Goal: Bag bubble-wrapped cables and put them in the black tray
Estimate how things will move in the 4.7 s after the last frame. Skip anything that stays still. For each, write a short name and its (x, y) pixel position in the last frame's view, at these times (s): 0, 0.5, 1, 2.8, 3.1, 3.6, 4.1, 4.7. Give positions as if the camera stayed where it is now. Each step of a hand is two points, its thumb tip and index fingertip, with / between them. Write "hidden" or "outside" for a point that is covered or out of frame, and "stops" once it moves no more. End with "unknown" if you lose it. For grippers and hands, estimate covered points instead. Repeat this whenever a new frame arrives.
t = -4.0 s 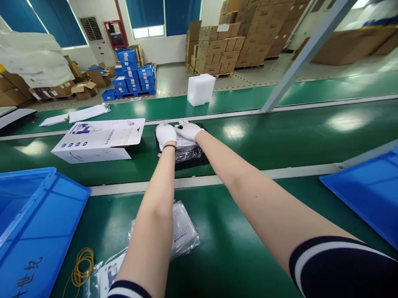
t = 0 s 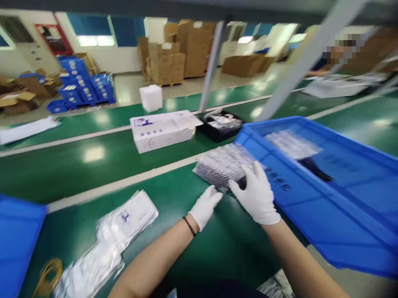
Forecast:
bunch of bubble-wrapped black cables: (225, 167) (238, 167) stops
bubble-wrapped black cable: hidden hidden hidden (183, 183) (187, 183) (186, 182) (183, 177) (174, 178)
manual in clear plastic bag: hidden (137, 210) (178, 179) hidden (194, 208) (193, 207) (183, 199) (151, 187)
left hand: (224, 193)/(217, 184) (226, 243)/(226, 236) (180, 191)/(169, 177) unknown
right hand: (235, 176)/(243, 164) (141, 205)/(143, 192) (188, 172)/(187, 177) (190, 188)/(188, 185) (191, 189)/(199, 189) (192, 190)/(200, 190) (199, 175)/(195, 174) (195, 203)/(181, 210)

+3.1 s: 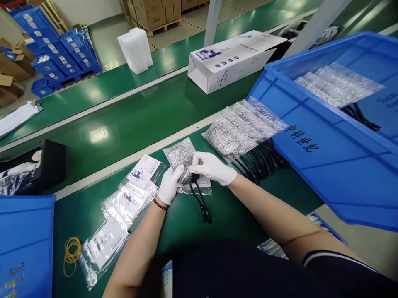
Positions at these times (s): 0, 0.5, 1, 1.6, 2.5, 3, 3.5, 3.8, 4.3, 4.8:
bubble-wrapped black cable: (183, 161) (183, 161) (178, 156) (164, 160) (203, 141) (182, 136) (128, 81) (127, 96) (149, 104) hidden
manual in clear plastic bag: (194, 184) (193, 184) (182, 176) (147, 170) (81, 128) (115, 122) (134, 119) (141, 116) (146, 110) (231, 67)
left hand: (183, 166)/(186, 164) (183, 166)/(186, 165) (171, 160)/(177, 156) (161, 157)/(173, 154) (76, 126)/(78, 123) unknown
right hand: (188, 169)/(197, 167) (189, 170)/(199, 168) (197, 152)/(193, 150) (191, 186)/(175, 196) (204, 148)/(202, 133) (185, 144)/(183, 131) (140, 81)/(131, 70) (136, 89)/(124, 86) (146, 106)/(149, 96) (146, 150)/(133, 143)

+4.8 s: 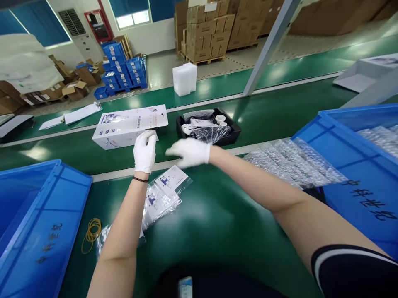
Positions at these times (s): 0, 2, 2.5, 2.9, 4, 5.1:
bubble-wrapped black cable: hidden (213, 179) (212, 178) (207, 176) (206, 178) (236, 160)
manual in clear plastic bag: (174, 180) (218, 199) (218, 200) hidden hidden (208, 173)
left hand: (152, 137)/(155, 133) (212, 183)/(213, 185) (211, 182)/(213, 182) (203, 176)/(209, 176) (213, 185)/(212, 177) unknown
right hand: (179, 161)/(168, 151) (219, 184)/(228, 188) (217, 182)/(227, 186) (224, 177)/(218, 177) (216, 210)/(218, 171) (228, 182)/(228, 174)

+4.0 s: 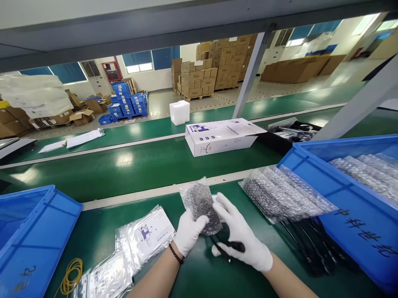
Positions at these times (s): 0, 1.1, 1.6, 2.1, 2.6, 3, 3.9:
bubble-wrapped black cable: (201, 207) (228, 188) (227, 191) (223, 195) (223, 195) (224, 198) (219, 199)
manual in clear plastic bag: hidden (204, 202) (202, 204) (195, 200) (195, 200) (203, 206) (201, 207)
right hand: (213, 246)/(213, 199) (223, 211)/(223, 203) (227, 210)/(227, 211) (225, 205)/(220, 199) (228, 205)/(220, 205) (224, 203)/(221, 196) (221, 207)/(222, 191)

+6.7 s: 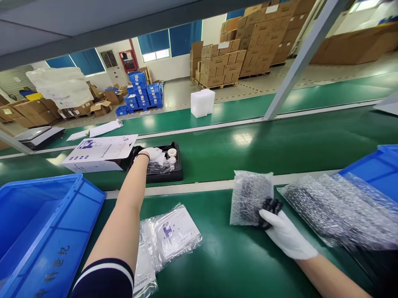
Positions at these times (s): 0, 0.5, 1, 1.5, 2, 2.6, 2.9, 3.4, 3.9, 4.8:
bubble-wrapped black cable: (252, 199) (176, 130) hidden hidden hidden hidden hidden hidden hidden hidden
manual in clear plastic bag: (159, 159) (173, 154) (187, 158) (194, 156) (194, 156) (235, 152) (251, 149) (338, 135) stops
manual in clear plastic bag: (177, 230) (177, 230) (177, 230) (177, 230) (184, 217) (219, 232) (229, 240) (233, 235) (259, 230) (269, 231)
bubble-wrapped black cable: hidden hidden hidden hidden hidden hidden hidden (318, 209) (242, 216) (242, 217)
black plastic tray with parts: (159, 163) (159, 163) (159, 163) (159, 163) (159, 163) (255, 167) (281, 167) (356, 182) stops
left hand: (163, 152)/(160, 151) (172, 144)/(167, 148) (180, 145)/(178, 145) (171, 149)/(174, 145) (164, 217)/(166, 208) (210, 234)/(215, 225) (219, 242)/(224, 232) (225, 235)/(225, 224) (241, 211)/(244, 208) (241, 218)/(241, 213)
right hand: (258, 204)/(251, 191) (186, 133)/(180, 125) unknown

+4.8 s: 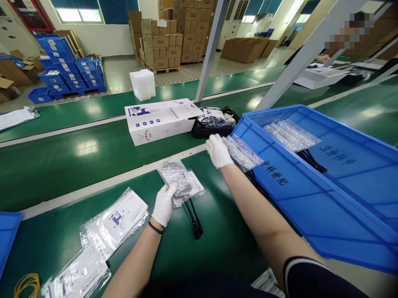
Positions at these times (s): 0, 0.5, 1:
black plastic tray with parts: (215, 123) (217, 117) (220, 111)

